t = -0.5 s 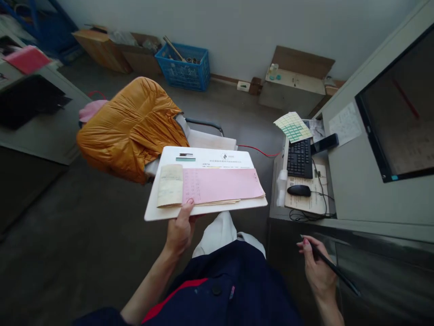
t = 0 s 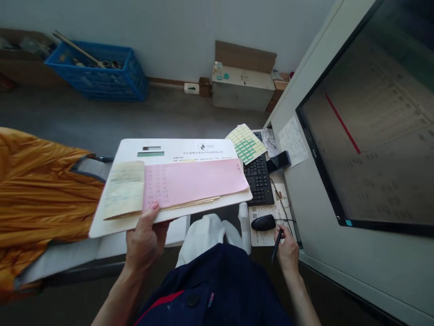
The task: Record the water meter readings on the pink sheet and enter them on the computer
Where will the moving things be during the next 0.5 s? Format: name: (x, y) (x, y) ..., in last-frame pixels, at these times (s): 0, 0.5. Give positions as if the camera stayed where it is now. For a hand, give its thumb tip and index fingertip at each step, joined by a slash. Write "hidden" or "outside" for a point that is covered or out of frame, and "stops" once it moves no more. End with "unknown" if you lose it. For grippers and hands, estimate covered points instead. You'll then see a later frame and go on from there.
white board with pink record sheets: (173, 184) (214, 105)
black pen: (277, 244) (260, 221)
black computer mouse: (263, 223) (258, 230)
left hand: (161, 202)/(152, 190) (203, 110)/(198, 104)
right hand: (278, 233)/(278, 226) (269, 224)/(273, 221)

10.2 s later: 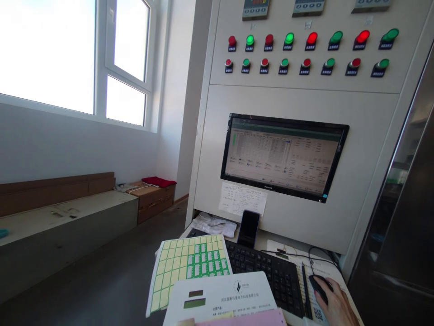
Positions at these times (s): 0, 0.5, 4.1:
black computer mouse: (320, 288) (324, 288) (327, 300)
right hand: (319, 292)/(316, 280) (323, 294)/(324, 276) (283, 283)/(283, 274)

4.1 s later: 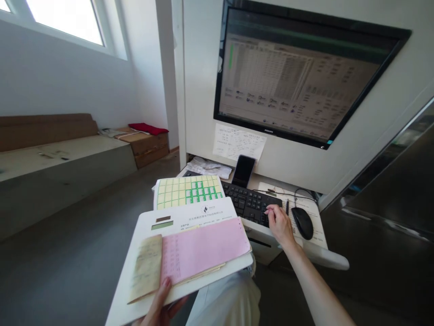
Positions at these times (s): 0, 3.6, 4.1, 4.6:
black computer mouse: (302, 223) (297, 216) (296, 216) (305, 222)
right hand: (268, 211)/(269, 206) (295, 217)/(294, 210) (295, 217)/(295, 210) (278, 222)/(273, 222)

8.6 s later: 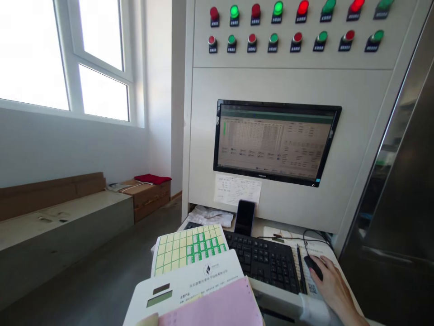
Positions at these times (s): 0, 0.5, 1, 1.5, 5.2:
black computer mouse: (315, 268) (315, 268) (326, 279) (326, 279) (315, 268)
right hand: (314, 269)/(312, 259) (314, 270)/(311, 260) (281, 277)/(281, 265) (292, 275)/(290, 272) (316, 271)/(314, 259)

